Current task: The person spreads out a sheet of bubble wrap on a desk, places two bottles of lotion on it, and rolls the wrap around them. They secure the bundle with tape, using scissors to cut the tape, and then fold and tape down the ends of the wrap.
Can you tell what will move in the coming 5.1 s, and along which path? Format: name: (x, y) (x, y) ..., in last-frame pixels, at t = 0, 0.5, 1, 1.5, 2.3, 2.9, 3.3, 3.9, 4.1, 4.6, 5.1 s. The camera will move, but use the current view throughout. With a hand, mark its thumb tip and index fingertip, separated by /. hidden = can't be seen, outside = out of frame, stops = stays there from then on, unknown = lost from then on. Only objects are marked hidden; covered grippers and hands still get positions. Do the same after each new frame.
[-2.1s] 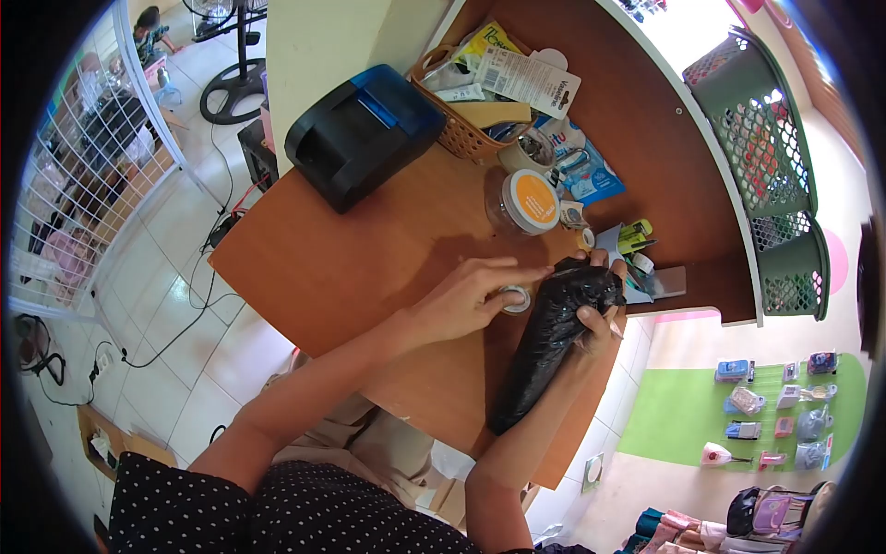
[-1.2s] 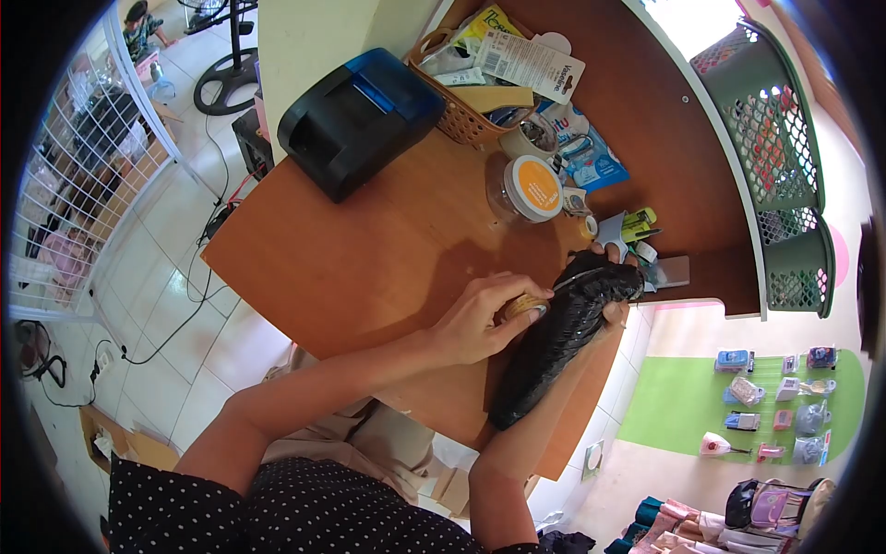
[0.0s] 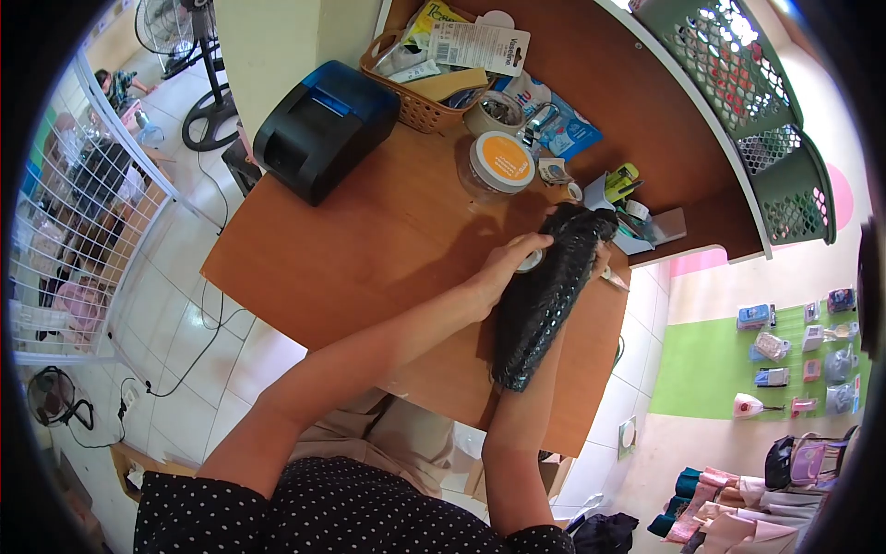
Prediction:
black plastic-wrapped bundle: (548, 295) (501, 269) (471, 285) (482, 283) (482, 272) stops
small roll of clear tape: (527, 259) (504, 205) (489, 251) (480, 254) (474, 240) (481, 235) (474, 240) (464, 233) (464, 232) (456, 224) (458, 221)
black and white scissors: (611, 277) (611, 277) (611, 277) (611, 277) (609, 270) (601, 316) (598, 338) (549, 332) (545, 318) (579, 333) (579, 322)
left hand: (550, 237)/(551, 246) (529, 205)/(509, 213) (510, 267)/(501, 249) (502, 268)/(495, 248) (498, 251)/(488, 238) (504, 245)/(495, 232) (501, 248)/(492, 237) (497, 237)/(487, 233) (496, 237)/(488, 234) (487, 223)/(480, 225) (489, 216)/(482, 221)
right hand: (601, 251)/(580, 209) (591, 226)/(565, 213) (547, 264)/(551, 259) (563, 247)/(540, 245) (581, 253)/(586, 240) (589, 339)/(604, 346) (582, 374)/(563, 372) (572, 347)/(513, 368) (558, 334)/(510, 358) (550, 359)/(571, 372) (567, 340)/(583, 335)

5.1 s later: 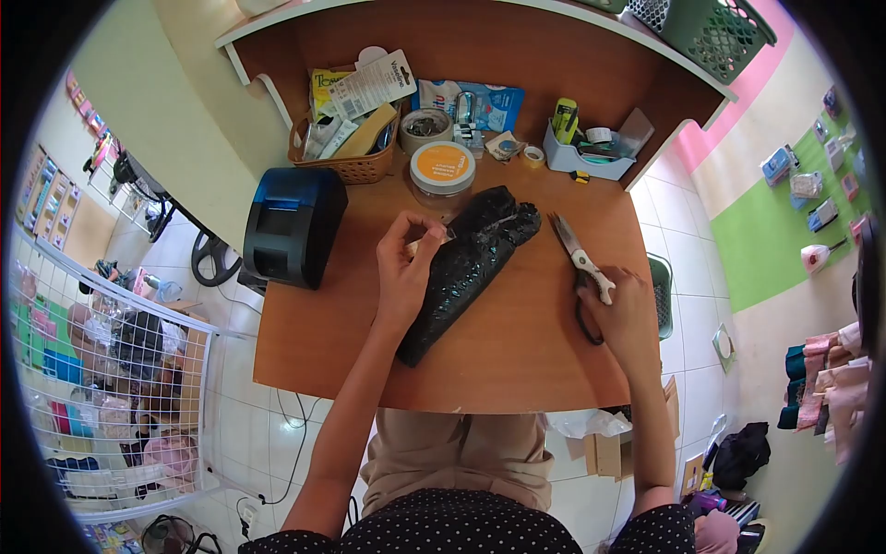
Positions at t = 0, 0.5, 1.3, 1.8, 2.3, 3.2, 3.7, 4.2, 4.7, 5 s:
black plastic-wrapped bundle: (462, 269) (461, 271) (456, 258) (481, 168) (441, 303) (435, 312) stops
small roll of clear tape: (417, 245) (413, 239) (397, 282) (355, 276) (351, 324) (382, 365) (381, 398) (391, 426) (401, 420) (396, 397)
black and white scissors: (583, 271) (570, 301) stops
left hand: (439, 226)/(438, 234) (431, 218)/(432, 228) (391, 270)/(408, 262) (335, 266)/(348, 247) (345, 318)/(357, 299) (402, 376)/(366, 313) (417, 402)/(297, 390) (433, 441)/(292, 488) (439, 432)/(337, 432) (433, 406)/(325, 386)
right hand: (583, 293)/(598, 280) (501, 226)/(532, 193) (466, 225)/(476, 217) (468, 236)/(490, 177) (472, 349)/(453, 340) (417, 347)/(404, 336) (424, 364)/(411, 338) (430, 419)/(406, 394) (441, 414)/(435, 402) (427, 414)/(433, 387)

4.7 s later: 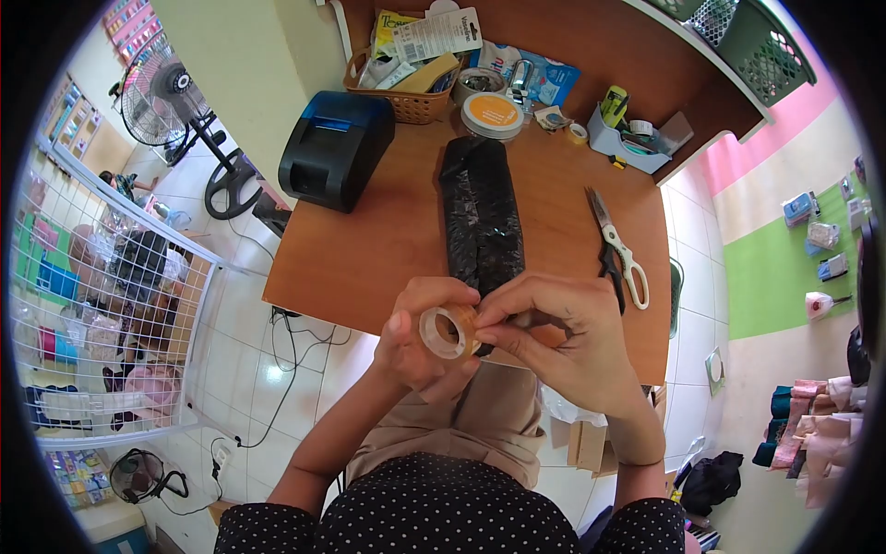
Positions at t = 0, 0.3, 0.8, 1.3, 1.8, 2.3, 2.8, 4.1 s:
small roll of clear tape: (448, 331) (448, 306) (495, 350) (495, 357) (513, 358) (483, 340) (479, 313) hidden
left hand: (475, 359)/(390, 322) (474, 329)/(383, 270) (482, 381)/(457, 344) (512, 377)/(449, 370) (508, 382)/(465, 373) (504, 361)/(425, 301) (498, 340)/(467, 260) (474, 133)/(447, 151)
right hand: (490, 332)/(487, 317) (477, 328)/(489, 299) (475, 339)/(509, 345) (478, 364)/(512, 339) (490, 350)/(527, 354) (525, 343)/(521, 324) (534, 332)/(534, 325) (519, 128)/(515, 133)

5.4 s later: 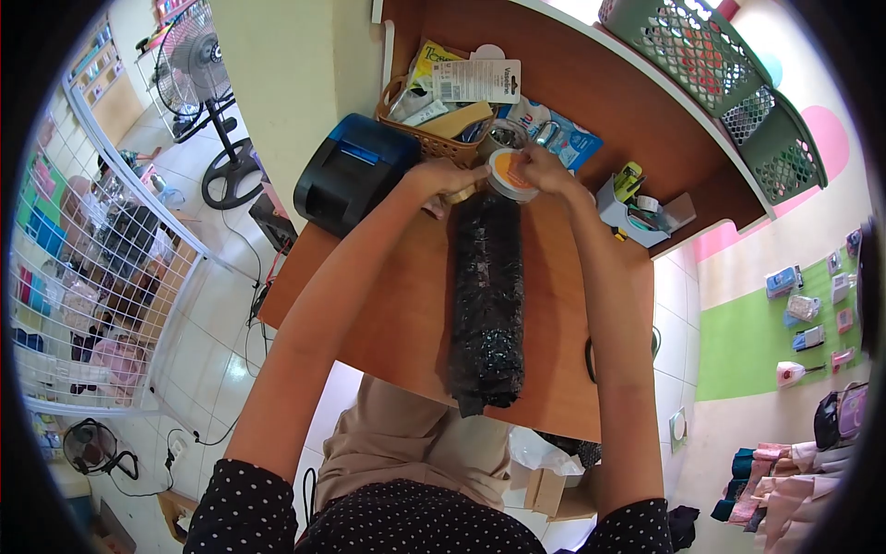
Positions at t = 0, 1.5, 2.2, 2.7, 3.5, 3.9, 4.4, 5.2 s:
black plastic-wrapped bundle: (487, 302) (491, 298) (491, 293) (494, 285) (513, 304) stops
small roll of clear tape: (458, 193) (465, 194) (465, 194) (465, 194) (465, 194) (473, 182) (470, 184) hidden
black and white scissors: (591, 353) (591, 353) (591, 353) (591, 353) (591, 353) (591, 353) (604, 318) (604, 317)
left hand: (504, 174)/(452, 207) (446, 381)/(471, 379) (472, 374)/(478, 363) (485, 370)/(471, 371) (495, 313)/(493, 308) (485, 186)/(476, 179) (483, 189)/(475, 187) (474, 183)/(472, 185)
right hand: (509, 173)/(517, 162) (509, 394)/(494, 375) (502, 376)/(494, 365) (504, 367)/(503, 347) (471, 226)/(475, 222) (480, 224)/(483, 215) (612, 360)/(624, 353) (622, 347)/(624, 339)

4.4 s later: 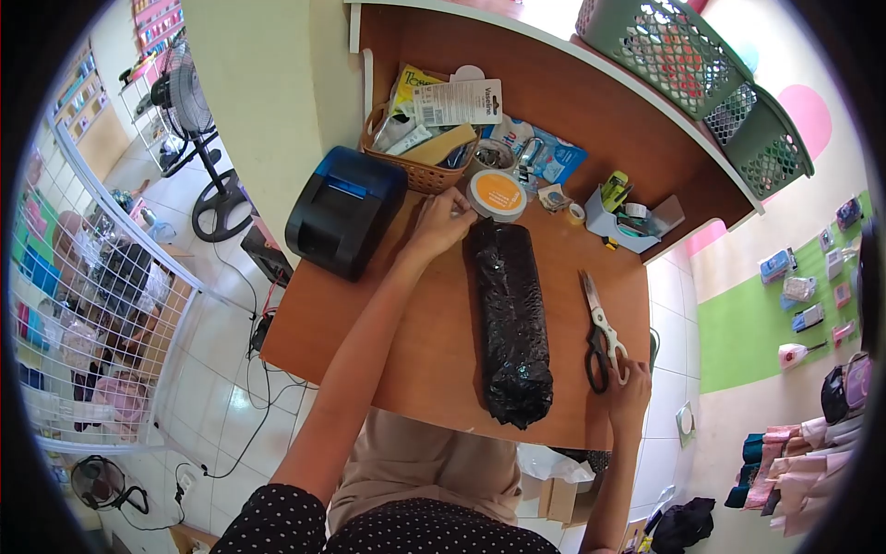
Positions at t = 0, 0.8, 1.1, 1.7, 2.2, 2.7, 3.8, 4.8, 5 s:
small roll of clear tape: (458, 209) hidden hidden hidden (445, 228) (439, 230) hidden hidden hidden
black and white scissors: (601, 330) (601, 328) (601, 329) (538, 158) (538, 160) (524, 250) (569, 252) (603, 322) (603, 322)
left hand: (472, 213)/(463, 211) (463, 207)/(461, 209) (461, 207)/(458, 208) (456, 205)/(459, 211) (459, 207)/(458, 218) (456, 209)/(450, 221) (442, 215)/(441, 225) stops
right hand: (612, 369)/(623, 361) (621, 355)/(622, 347) (615, 359)/(619, 351) (557, 170)/(502, 166) (543, 157)/(512, 167) (571, 242)/(554, 283) (600, 259)/(587, 292) (500, 233)/(507, 214) (467, 215)/(473, 200)

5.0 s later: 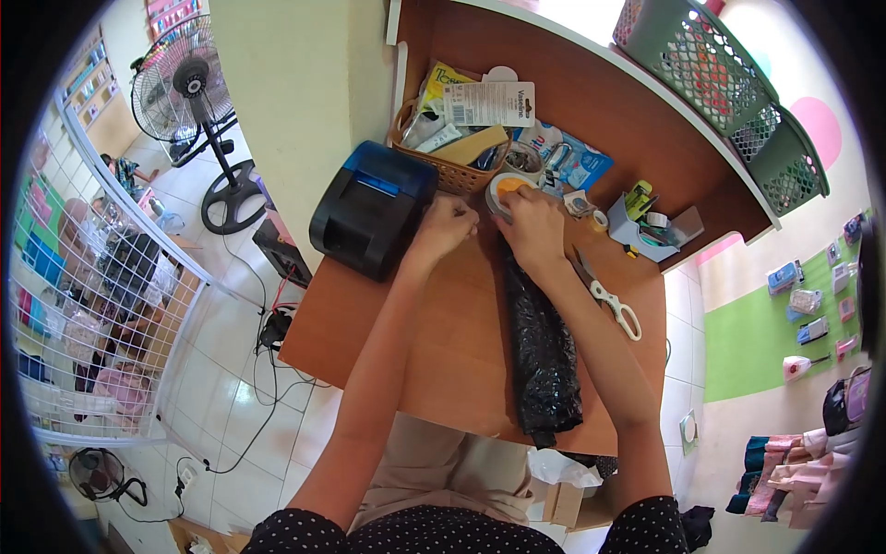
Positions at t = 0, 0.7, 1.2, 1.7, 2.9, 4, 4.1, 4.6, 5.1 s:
black plastic-wrapped bundle: (541, 339) (541, 339) (541, 339) (543, 331) (525, 314) stops
small roll of clear tape: hidden (476, 230) (527, 323) (588, 451) (574, 423) (606, 414) (607, 419) (600, 404) (589, 400)
left hand: (473, 215)/(473, 224) (493, 211)/(496, 221) (553, 264)/(553, 260) (587, 466)/(576, 410) (535, 409)/(544, 390) (587, 387)/(606, 368) (587, 384)/(605, 367) (587, 372)/(594, 361) (581, 397)/(583, 384)
right hand: (498, 218)/(505, 203) (504, 222)/(513, 218) (559, 272)/(559, 270) (644, 449)/(644, 447) (598, 383)/(590, 386) (622, 379)/(618, 381) (619, 391)/(617, 394) (624, 374)/(617, 377) (623, 371)/(616, 373)

